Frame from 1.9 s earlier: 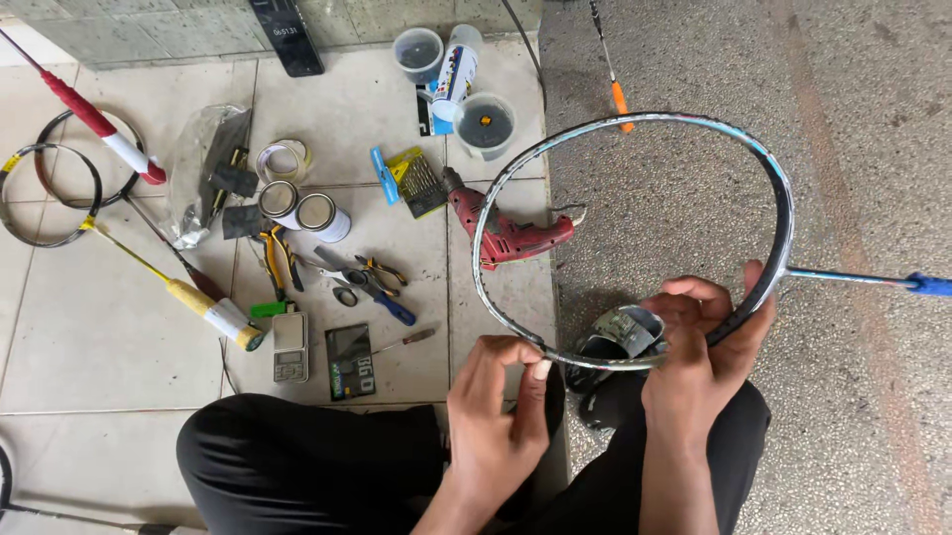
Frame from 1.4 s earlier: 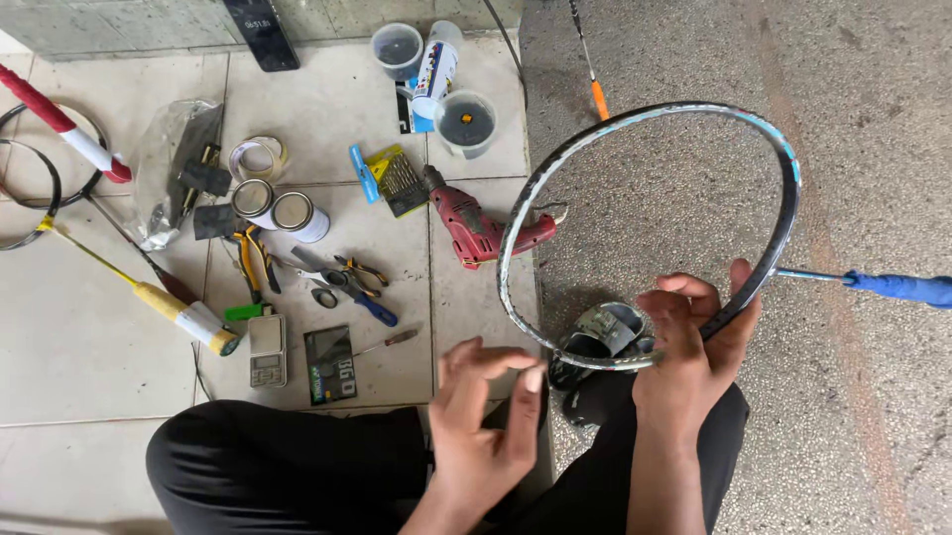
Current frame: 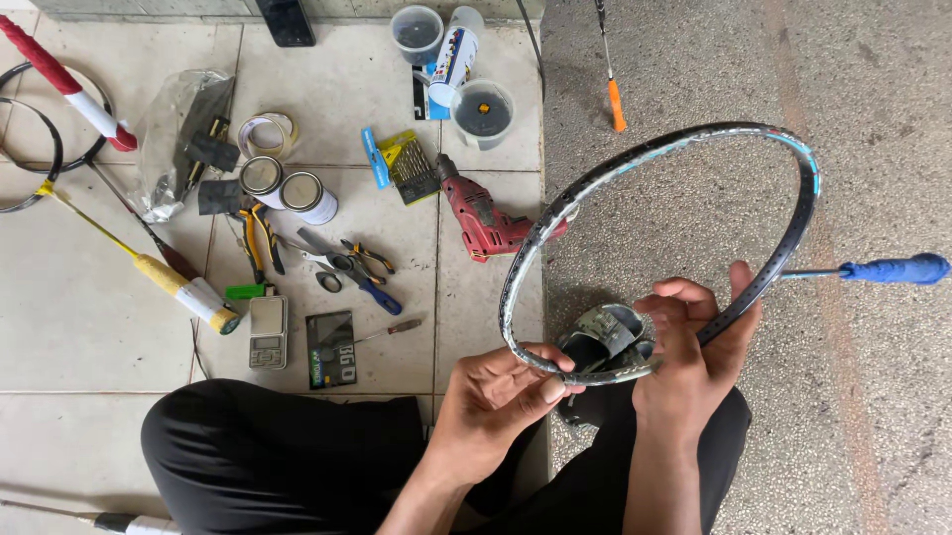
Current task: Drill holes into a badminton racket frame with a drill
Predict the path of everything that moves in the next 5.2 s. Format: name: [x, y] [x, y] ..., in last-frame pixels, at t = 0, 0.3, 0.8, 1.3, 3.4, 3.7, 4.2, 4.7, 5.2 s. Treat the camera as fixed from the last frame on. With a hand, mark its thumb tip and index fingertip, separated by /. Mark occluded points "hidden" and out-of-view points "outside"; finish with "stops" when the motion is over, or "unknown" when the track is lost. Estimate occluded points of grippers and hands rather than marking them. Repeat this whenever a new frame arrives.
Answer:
badminton racket with blue grip: [773, 273] [775, 273] [791, 279] [779, 272] [684, 383] [590, 385] [713, 268] [619, 215] [601, 219]
left hand: [560, 389]/[565, 367] [559, 394]/[563, 373] [542, 375]/[548, 361] [521, 363]/[547, 336] [412, 376]/[453, 366] [418, 408]/[446, 400] [469, 345]/[456, 300] [510, 174]/[511, 161] [535, 190]/[523, 172]
right hand: [667, 309]/[735, 268] [667, 311]/[737, 267] [672, 328]/[752, 270] [663, 314]/[738, 262] [810, 374]/[839, 390] [796, 378]/[824, 363] [680, 281]/[694, 256] [676, 253]/[690, 233] [513, 281]/[498, 247]

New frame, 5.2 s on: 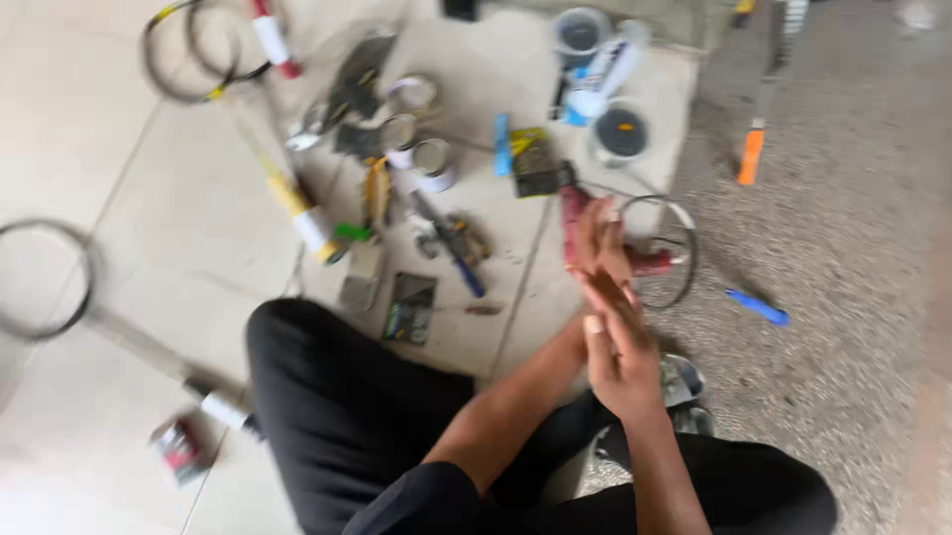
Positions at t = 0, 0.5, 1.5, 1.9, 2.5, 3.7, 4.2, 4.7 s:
thin black strip: [248, 307] [248, 307] [248, 307] [248, 307] [248, 307] [249, 294] [257, 299] [378, 311]
left hand: [611, 222]/[602, 201] [476, 381]/[533, 319] outside [313, 354]/[316, 330] [331, 327]/[341, 286] [253, 310]/[241, 306] [274, 288]/[255, 280] [377, 312]/[360, 296]
right hand: [596, 314]/[589, 278] [633, 287]/[617, 275] [437, 278]/[436, 256] [422, 291]/[431, 278] [422, 276]/[415, 257] [419, 287]/[418, 274] [402, 287]/[401, 272] [389, 300]/[388, 301]

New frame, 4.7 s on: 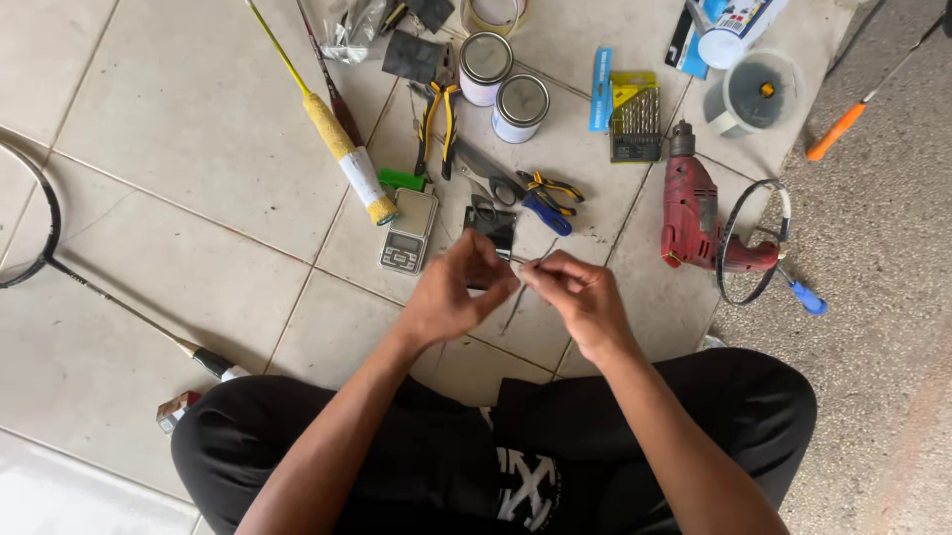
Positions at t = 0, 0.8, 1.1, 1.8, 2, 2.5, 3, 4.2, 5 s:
thin black strip: [519, 290] [564, 274] [556, 276] [546, 282] [545, 280] [532, 285] [538, 283] [558, 278] [544, 288]
left hand: [511, 287]/[491, 262] [430, 287]/[441, 227] [475, 273]/[471, 201] [489, 248]/[490, 253] [490, 244]/[493, 283] [531, 295]/[514, 261] [533, 300]/[510, 268] [502, 271]/[507, 271] [227, 171]/[221, 179]
right hand: [527, 276]/[526, 276] [570, 254]/[573, 248] [558, 261]/[560, 256] [550, 263]/[552, 260] [549, 265]/[551, 263] [533, 272]/[534, 270] [594, 244]/[583, 234] [564, 269]/[565, 272] [544, 280]/[548, 281]

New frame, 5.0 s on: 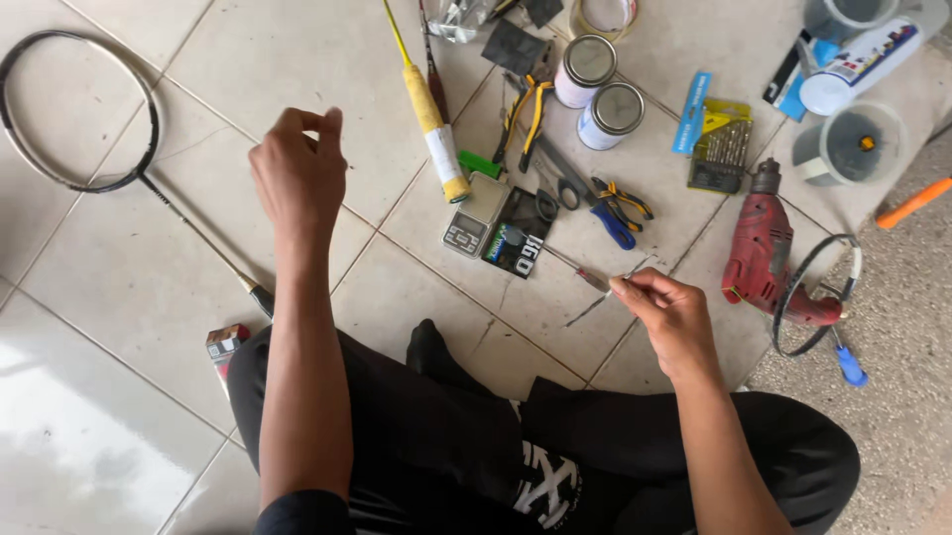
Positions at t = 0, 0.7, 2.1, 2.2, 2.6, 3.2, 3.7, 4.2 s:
thin black strip: [610, 293] [592, 292] [562, 271] [557, 273] [549, 286] [501, 247] [513, 258] [560, 236]
black-handled scissors: [550, 186] [550, 186] [550, 186] [550, 186] [550, 186] [547, 191] [591, 192] [586, 263]
left hand: [339, 119]/[331, 126] [314, 127]/[392, 100] [575, 254]/[554, 226] [570, 252]/[550, 230] [565, 268]/[559, 260] [506, 205]/[498, 194] [523, 216]/[516, 202] [571, 185]/[572, 164]
right hand: [611, 285]/[614, 287] [593, 288]/[598, 290] [641, 271]/[652, 263] [656, 272]/[694, 231] [603, 223]/[612, 204] [553, 202]/[568, 204] [599, 233]/[619, 238] [597, 292]/[621, 258]

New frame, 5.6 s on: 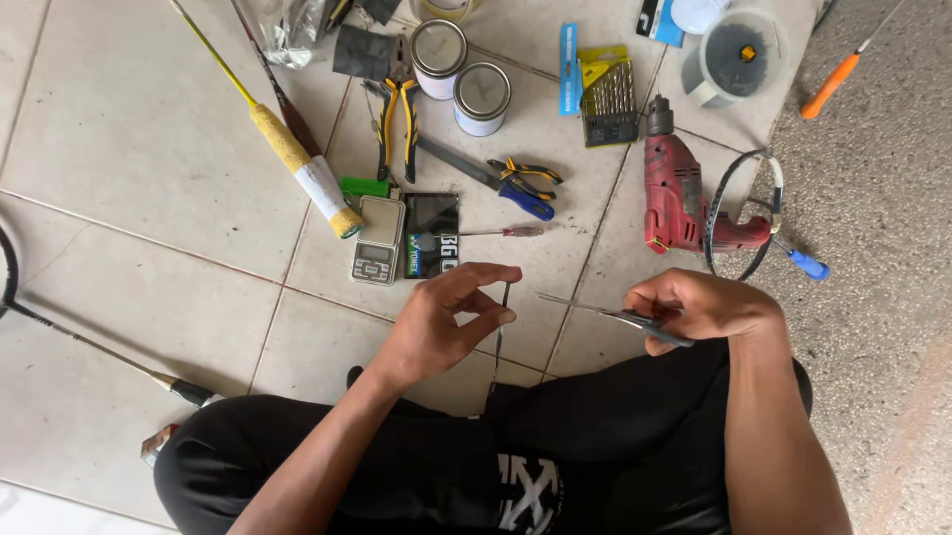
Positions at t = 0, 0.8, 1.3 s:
thin black strip: [501, 327] [511, 332] [516, 345]
left hand: [506, 316]/[516, 278] [516, 319]/[534, 289] [520, 326]/[535, 293]

